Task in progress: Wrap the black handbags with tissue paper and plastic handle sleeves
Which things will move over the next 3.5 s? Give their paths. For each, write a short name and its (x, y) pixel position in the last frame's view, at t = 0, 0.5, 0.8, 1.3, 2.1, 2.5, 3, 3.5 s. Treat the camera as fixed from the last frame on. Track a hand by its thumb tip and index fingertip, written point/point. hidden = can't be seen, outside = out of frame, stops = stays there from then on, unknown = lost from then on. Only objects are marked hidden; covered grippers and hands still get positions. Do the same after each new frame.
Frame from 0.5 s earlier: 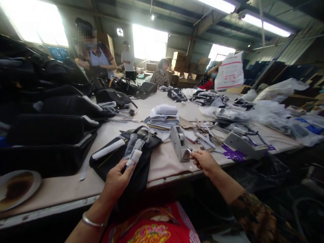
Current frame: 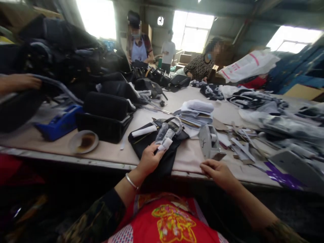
black handbag: (158, 143) (155, 144) (155, 144) (154, 142) (152, 140) (153, 143) (158, 147) (170, 136)
piece of clear tape: (201, 164) (162, 149) (162, 149) (163, 151) hidden hidden hidden hidden
left hand: (164, 151)/(165, 149) (162, 153)/(164, 152) (162, 155)/(163, 150) (162, 155)/(163, 150) (159, 149)/(163, 147) (163, 152)/(167, 148) (134, 134)/(132, 132) (150, 150)/(143, 145)
right hand: (201, 166)/(202, 172) (161, 150)/(164, 158) (160, 150)/(167, 159) (162, 156)/(165, 157) (162, 151)/(160, 154) (164, 150)/(159, 149) (174, 157)/(174, 153) (194, 128)/(194, 126)

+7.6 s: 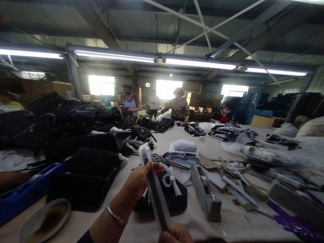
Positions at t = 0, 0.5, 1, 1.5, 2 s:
black strap in clear plastic sleeve: (155, 189) (148, 182) (148, 177) (151, 192) (150, 192)
left hand: (153, 160)/(159, 165) (157, 189)/(160, 196) (158, 198)/(160, 206) (157, 187)/(157, 192) (152, 181)/(154, 185)

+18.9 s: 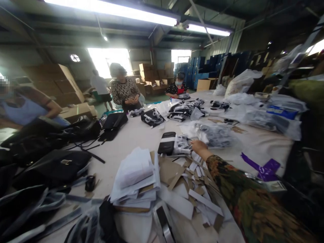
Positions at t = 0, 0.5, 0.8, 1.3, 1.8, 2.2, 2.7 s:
right hand: (192, 146)/(190, 146) (194, 131)/(194, 128) (142, 220)/(142, 213) unknown

